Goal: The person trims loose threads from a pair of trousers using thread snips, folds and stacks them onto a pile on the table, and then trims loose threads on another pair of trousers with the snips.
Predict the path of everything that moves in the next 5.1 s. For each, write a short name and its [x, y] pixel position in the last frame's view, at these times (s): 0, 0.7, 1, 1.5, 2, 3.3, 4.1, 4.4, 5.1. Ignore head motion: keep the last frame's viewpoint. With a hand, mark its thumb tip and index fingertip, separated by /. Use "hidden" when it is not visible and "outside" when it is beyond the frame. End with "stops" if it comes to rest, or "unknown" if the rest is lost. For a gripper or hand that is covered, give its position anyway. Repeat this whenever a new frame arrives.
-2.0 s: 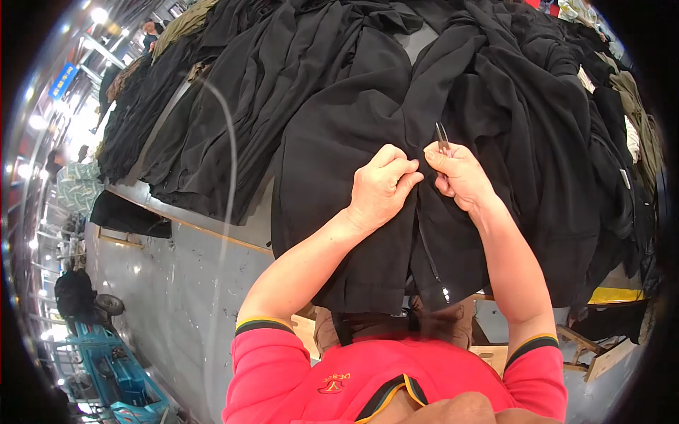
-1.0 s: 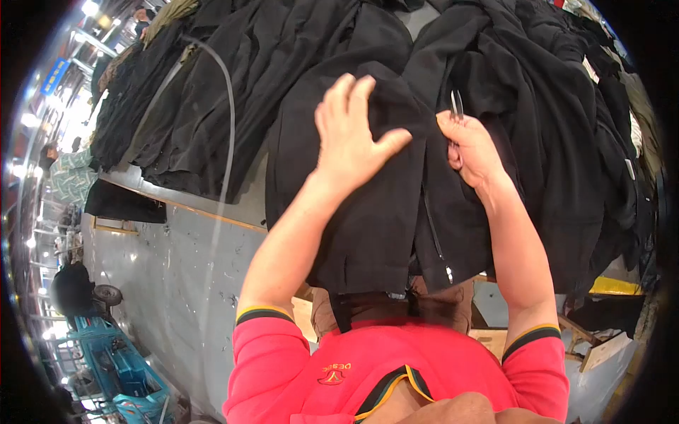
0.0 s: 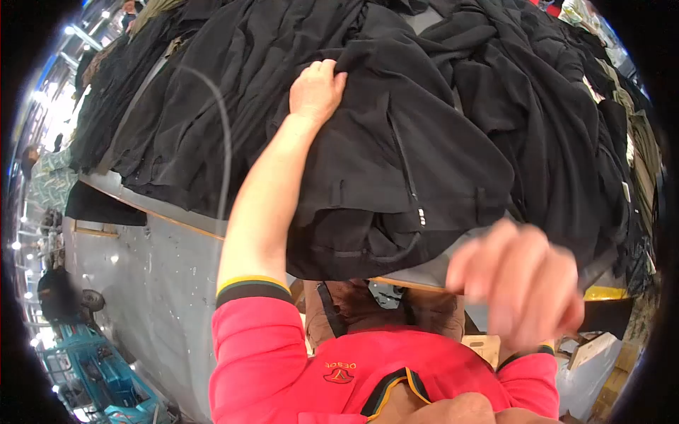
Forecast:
black trousers: [387, 111] [416, 136] [411, 118] [414, 117] [423, 169] [423, 169] [419, 144] [419, 145] [451, 158]
thread snips: [491, 122] [568, 345] outside outside [515, 409] [559, 354] [479, 222] [520, 221] [534, 237]
left hand: [345, 75]/[332, 65] [398, 162]/[406, 145] [425, 155]/[431, 138] [417, 142]/[411, 141] [334, 118]/[350, 153] [309, 174]/[313, 188] [349, 220]/[344, 215] [449, 309]/[456, 291] [463, 235]/[473, 248]
right hand: [589, 310]/[533, 335] outside outside outside outside [514, 361]/[498, 363] [467, 234]/[474, 228] [502, 227]/[496, 226] [526, 237]/[517, 256]

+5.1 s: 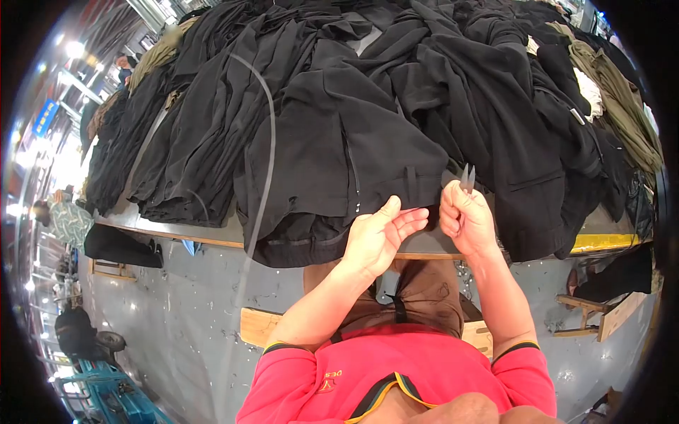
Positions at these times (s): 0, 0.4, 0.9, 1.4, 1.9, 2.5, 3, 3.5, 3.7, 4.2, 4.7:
black trousers: [348, 132] [345, 122] [324, 124] [305, 142] [345, 138] [348, 144] [333, 122] [322, 118] [319, 115] [336, 111] [344, 110]
thread snips: [467, 182] [462, 197] [436, 188] [573, 72] [481, 88] [409, 118] [404, 83] [351, 120] [352, 110] [380, 93] [379, 109]
left hand: [391, 195]/[408, 206] [376, 188]/[397, 191] [309, 223]/[300, 192] [151, 143]/[173, 144] [260, 151]/[251, 131] [327, 138]/[334, 127] [322, 131]/[331, 133] [325, 137]/[324, 138] [319, 135]/[311, 113] [346, 147]/[338, 125] [340, 124]/[337, 122]
right hand: [456, 184]/[457, 205] [434, 204]/[447, 168] [428, 186]/[419, 171] [543, 71]/[524, 60] [466, 88]/[474, 82] [415, 126]/[401, 101] [381, 91]/[381, 81] [337, 131]/[354, 142] [338, 124]/[352, 137] [363, 103]/[370, 120] [363, 117]/[364, 135]

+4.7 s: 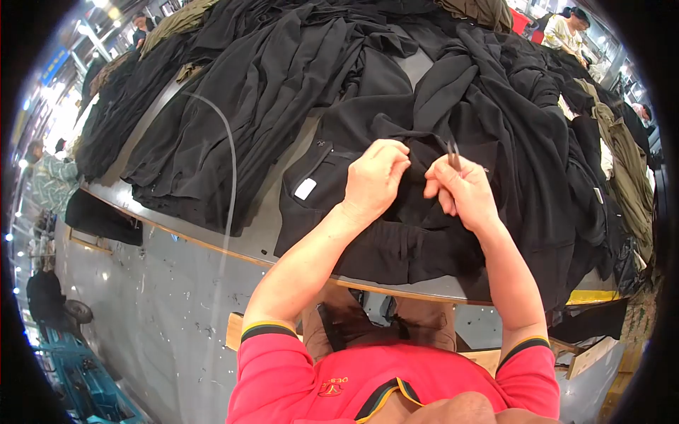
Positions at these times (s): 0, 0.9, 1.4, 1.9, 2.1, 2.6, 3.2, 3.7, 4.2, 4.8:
black trousers: [419, 148] [414, 145] [399, 166] [410, 158] [414, 161] [405, 162] [400, 165] [399, 167] [393, 163] [390, 160]
thread snips: [454, 159] [418, 186] [430, 171] [439, 172] [448, 179] [421, 207] [421, 203] [407, 207] [419, 207] [412, 176]
left hand: [405, 159]/[403, 156] [399, 160]/[397, 162] [171, 244]/[189, 262] [413, 184]/[400, 190] [399, 183]/[391, 194] [386, 183]/[389, 192] [381, 186]/[386, 190] [386, 196]/[389, 206] [185, 226]/[199, 196] [370, 154]/[364, 157]
right hand: [438, 162]/[430, 179] [415, 168]/[413, 196] [426, 179]/[428, 162] [432, 177]/[434, 167] [433, 181]/[439, 172] [416, 194]/[413, 222] [414, 190]/[419, 216] [400, 193]/[402, 221] [416, 199]/[415, 225] [413, 184]/[418, 202]

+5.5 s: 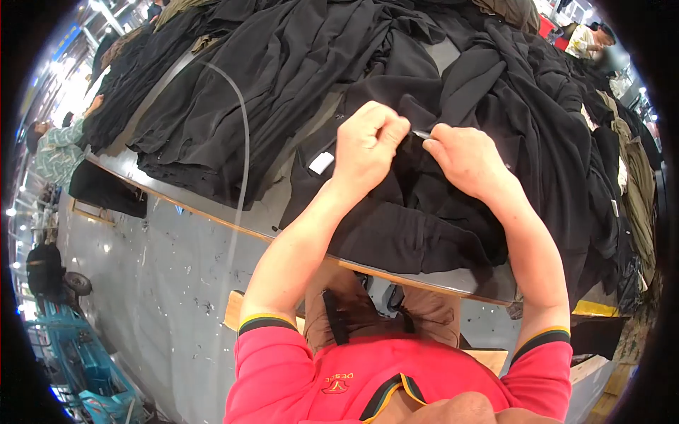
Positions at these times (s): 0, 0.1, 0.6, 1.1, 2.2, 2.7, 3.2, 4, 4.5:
black trousers: [416, 154] [417, 154] [434, 160] [424, 158] [424, 156] [438, 162] [433, 162] [473, 173] [471, 161]
thread snips: [424, 136] [442, 148] [457, 202] [427, 216] [456, 213] [487, 227] [562, 246] [556, 226] [527, 249]
left hand: [403, 120]/[398, 134] [393, 136]/[389, 164] [429, 219]/[424, 217] [414, 207]/[406, 211] [405, 200]/[409, 185] [426, 202]/[421, 203] [434, 306]/[420, 305] [484, 280]/[495, 260] [489, 258]/[479, 254]
right hand: [427, 144]/[443, 144] [443, 160]/[451, 160] [450, 214]/[461, 213] [429, 222]/[447, 222] [446, 233]/[454, 237] [464, 239]/[475, 236] [544, 244]/[544, 243] [543, 226]/[544, 215] [521, 261]/[532, 256]

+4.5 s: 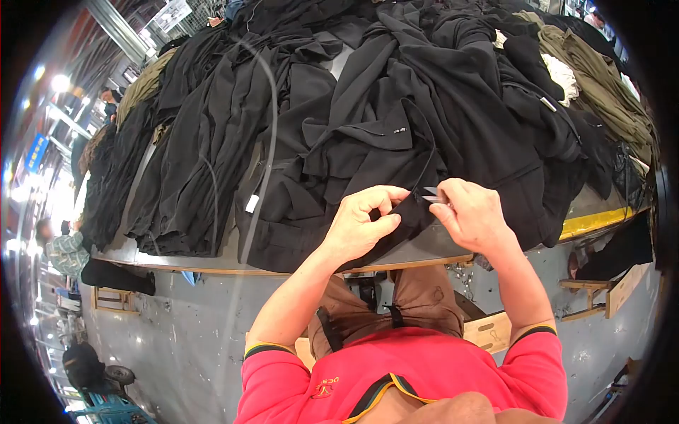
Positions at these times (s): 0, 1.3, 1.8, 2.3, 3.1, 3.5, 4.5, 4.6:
thread snips: [436, 195] [416, 192] [407, 201] [408, 205] [412, 212] [420, 214] [437, 218] [435, 211]
left hand: [396, 220]/[382, 220] [394, 217]/[379, 217] [391, 212]/[378, 213] [379, 208]/[367, 208] [387, 206]/[376, 208] [383, 206]/[370, 210] [405, 225]/[411, 215] [412, 219]/[419, 207]
right hand: [433, 209]/[448, 199] [419, 202]/[434, 194] [402, 200]/[401, 187] [420, 253]/[432, 249] [406, 208]/[401, 193] [430, 249]/[443, 253] [420, 221]/[430, 231] [422, 221]/[432, 229]

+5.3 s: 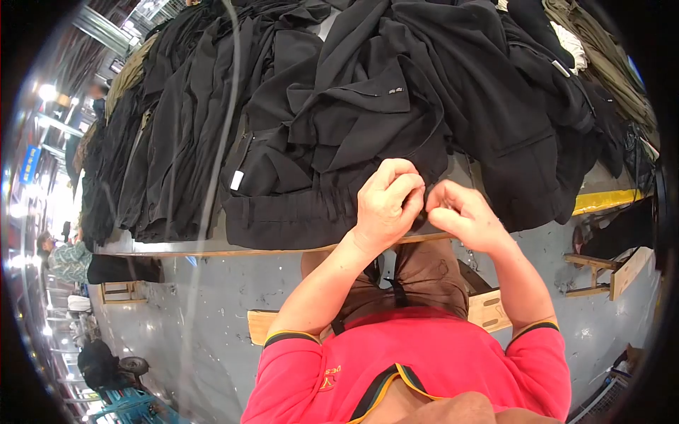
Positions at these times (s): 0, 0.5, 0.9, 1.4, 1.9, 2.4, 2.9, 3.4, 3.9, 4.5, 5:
black trousers: [331, 127] [333, 126] [324, 133] [317, 127] [327, 123] [334, 118] [324, 123] [323, 128] [323, 127] [345, 117] [353, 95]
thread snips: [438, 188] [437, 194] [445, 189] [455, 183] [476, 148] [428, 108] [463, 156] [460, 158] [466, 143] hidden hidden
left hand: [416, 189]/[420, 184] [417, 197]/[419, 192] [433, 301]/[410, 291] [407, 161]/[397, 141] [410, 137]/[394, 139] [398, 154]/[379, 151] [413, 140]/[404, 131] [410, 151]/[408, 138] [411, 147]/[413, 132] [395, 139]/[405, 124] [412, 104]/[417, 106]
right hand: [432, 211]/[439, 216] [444, 191]/[445, 222] [450, 198]/[451, 200] [432, 184]/[435, 176] [453, 154]/[450, 142] [416, 113]/[427, 108] [428, 152]/[437, 158] [459, 172]/[469, 155] [455, 161]/[461, 140] [433, 172]/[444, 171] [473, 185]/[475, 161]

